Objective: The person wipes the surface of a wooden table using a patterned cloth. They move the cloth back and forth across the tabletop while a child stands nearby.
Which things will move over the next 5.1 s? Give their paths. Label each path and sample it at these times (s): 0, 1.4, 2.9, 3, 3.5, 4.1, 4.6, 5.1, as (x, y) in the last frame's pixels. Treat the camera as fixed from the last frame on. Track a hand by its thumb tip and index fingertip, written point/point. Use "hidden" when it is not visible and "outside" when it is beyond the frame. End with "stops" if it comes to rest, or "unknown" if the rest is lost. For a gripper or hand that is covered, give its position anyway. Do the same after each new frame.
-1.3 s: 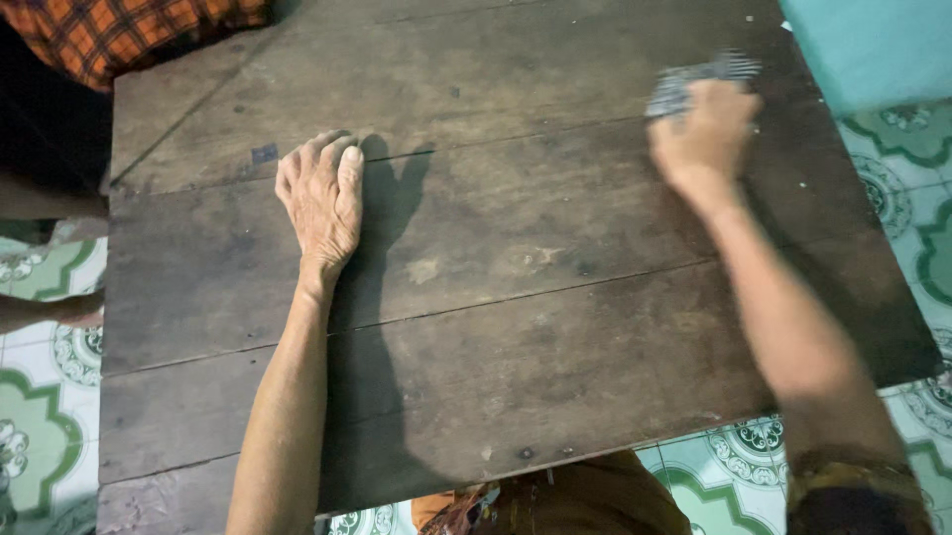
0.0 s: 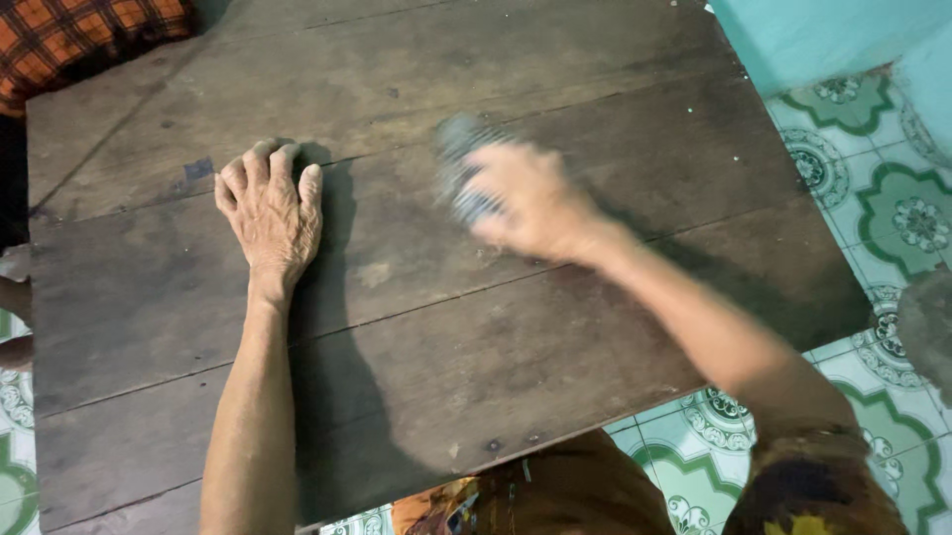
black and white patterned cloth: (474, 169) (653, 214) (548, 23) (549, 39) (517, 5) (579, 65) (460, 84) (710, 111)
right hand: (489, 228)/(488, 194) (632, 274)/(644, 246) (512, 46)/(540, 15) (522, 48)/(549, 20) (500, 47)/(519, 16) (566, 71)/(585, 43) (461, 131)/(467, 92) (706, 78)/(725, 79)

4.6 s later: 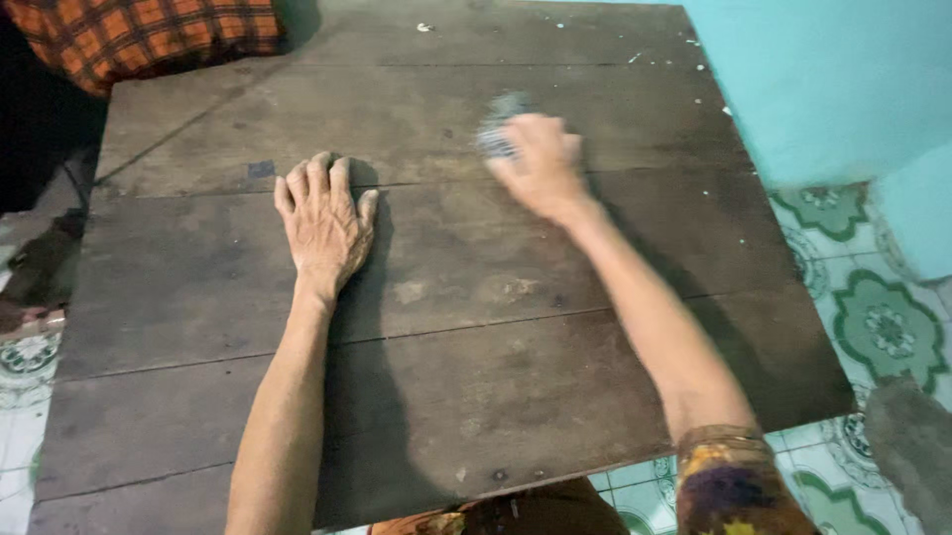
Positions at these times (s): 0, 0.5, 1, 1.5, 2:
black and white patterned cloth: (507, 128) (723, 185) (528, 189) (410, 158) (543, 115)
right hand: (501, 169)/(512, 136) (724, 157)/(738, 160) (519, 213)/(537, 160) (421, 178)/(411, 135) (534, 137)/(547, 98)

